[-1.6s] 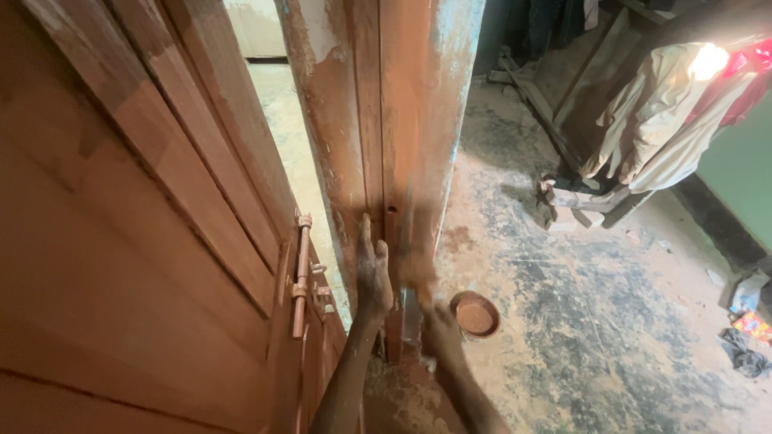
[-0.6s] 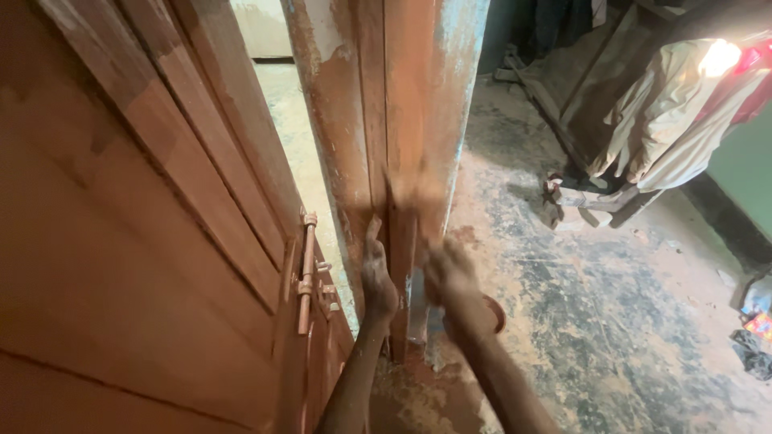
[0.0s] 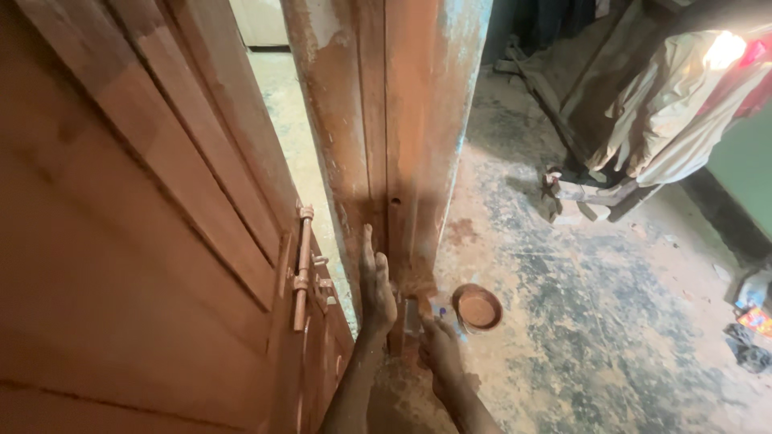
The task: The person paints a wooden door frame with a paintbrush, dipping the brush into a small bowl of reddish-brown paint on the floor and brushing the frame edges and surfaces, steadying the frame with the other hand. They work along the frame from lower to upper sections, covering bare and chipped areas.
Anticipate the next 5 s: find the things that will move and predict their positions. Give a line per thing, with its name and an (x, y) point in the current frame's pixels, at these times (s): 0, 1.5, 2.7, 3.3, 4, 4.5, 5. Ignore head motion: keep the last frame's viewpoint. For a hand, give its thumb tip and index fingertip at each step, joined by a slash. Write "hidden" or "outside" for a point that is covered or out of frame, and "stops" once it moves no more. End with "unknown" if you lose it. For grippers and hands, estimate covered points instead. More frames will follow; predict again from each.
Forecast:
wide paintbrush coated in reddish-brown paint: (422, 294) (429, 212) (397, 274) (444, 136) (424, 181) (414, 271) (429, 180)
left hand: (379, 258)/(366, 228) (379, 259)/(366, 231) (375, 262)/(369, 238) (385, 263)/(376, 239) (384, 267)/(380, 245) (382, 262)/(384, 237) (380, 256)/(367, 230)
right hand: (426, 310)/(422, 320) (445, 258)/(452, 236) (424, 321)/(425, 292) (469, 218)/(467, 208) (444, 254)/(444, 222) (416, 314)/(421, 291) (439, 251)/(461, 221)

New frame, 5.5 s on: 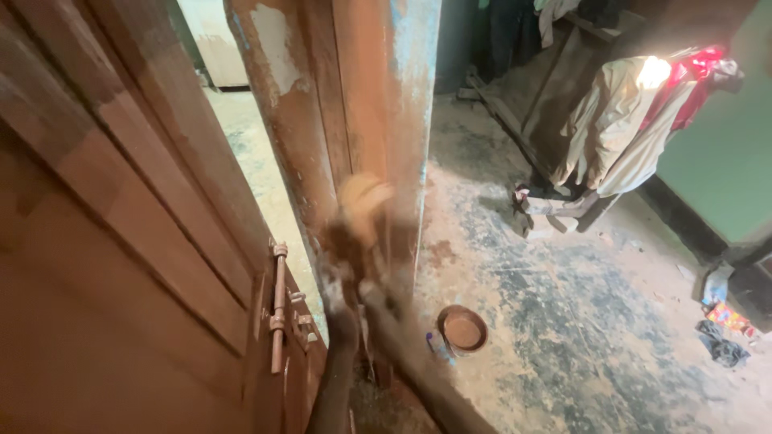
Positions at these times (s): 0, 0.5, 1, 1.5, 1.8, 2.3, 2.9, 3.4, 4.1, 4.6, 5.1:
wide paintbrush coated in reddish-brown paint: (362, 219) (443, 239) (380, 259) (473, 247) (399, 293) (398, 230) (394, 141) (403, 283) (405, 95) (412, 103) (410, 143)
left hand: (333, 276)/(327, 252) (344, 276)/(335, 254) (337, 282)/(330, 260) (334, 285)/(327, 265) (346, 278)/(342, 255) (355, 277)/(346, 253) (364, 284)/(354, 261) (365, 298)/(361, 279) (343, 237)/(330, 207) (334, 177)/(313, 144) (363, 176)/(335, 141)
right hand: (372, 296)/(366, 304) (469, 295)/(460, 272) (393, 322)/(389, 298) (499, 302)/(491, 299) (428, 329)/(417, 305) (426, 300)/(424, 289) (418, 232)/(421, 194) (424, 351)/(443, 317) (452, 115)/(451, 102) (449, 134)/(457, 137) (457, 161)/(444, 145)

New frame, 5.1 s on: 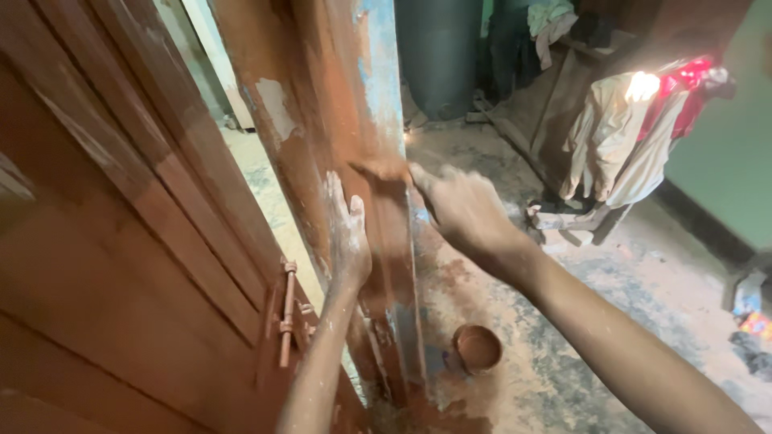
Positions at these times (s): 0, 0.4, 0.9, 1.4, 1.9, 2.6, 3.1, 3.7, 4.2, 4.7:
wide paintbrush coated in reddish-brown paint: (391, 171) (373, 70) (360, 105) (360, 101) (352, 126) (357, 139) (358, 124) (359, 105) (355, 58) (354, 10)
left hand: (357, 201)/(333, 173) (367, 179)/(323, 143) (342, 179)/(318, 119) (325, 160)/(302, 94) (334, 142)/(325, 110) (332, 152)/(324, 134) (321, 150)/(305, 87) (316, 151)/(306, 81) (323, 144)/(306, 78) (330, 140)/(305, 69)
right hand: (431, 183)/(419, 171) (421, 127)/(400, 85) (407, 135)/(384, 111) (389, 132)/(386, 119) (404, 154)/(380, 138) (410, 156)/(375, 146) (414, 86)/(418, 85) (399, 128)/(369, 110) (404, 131)/(388, 90) (403, 40)/(350, 13)

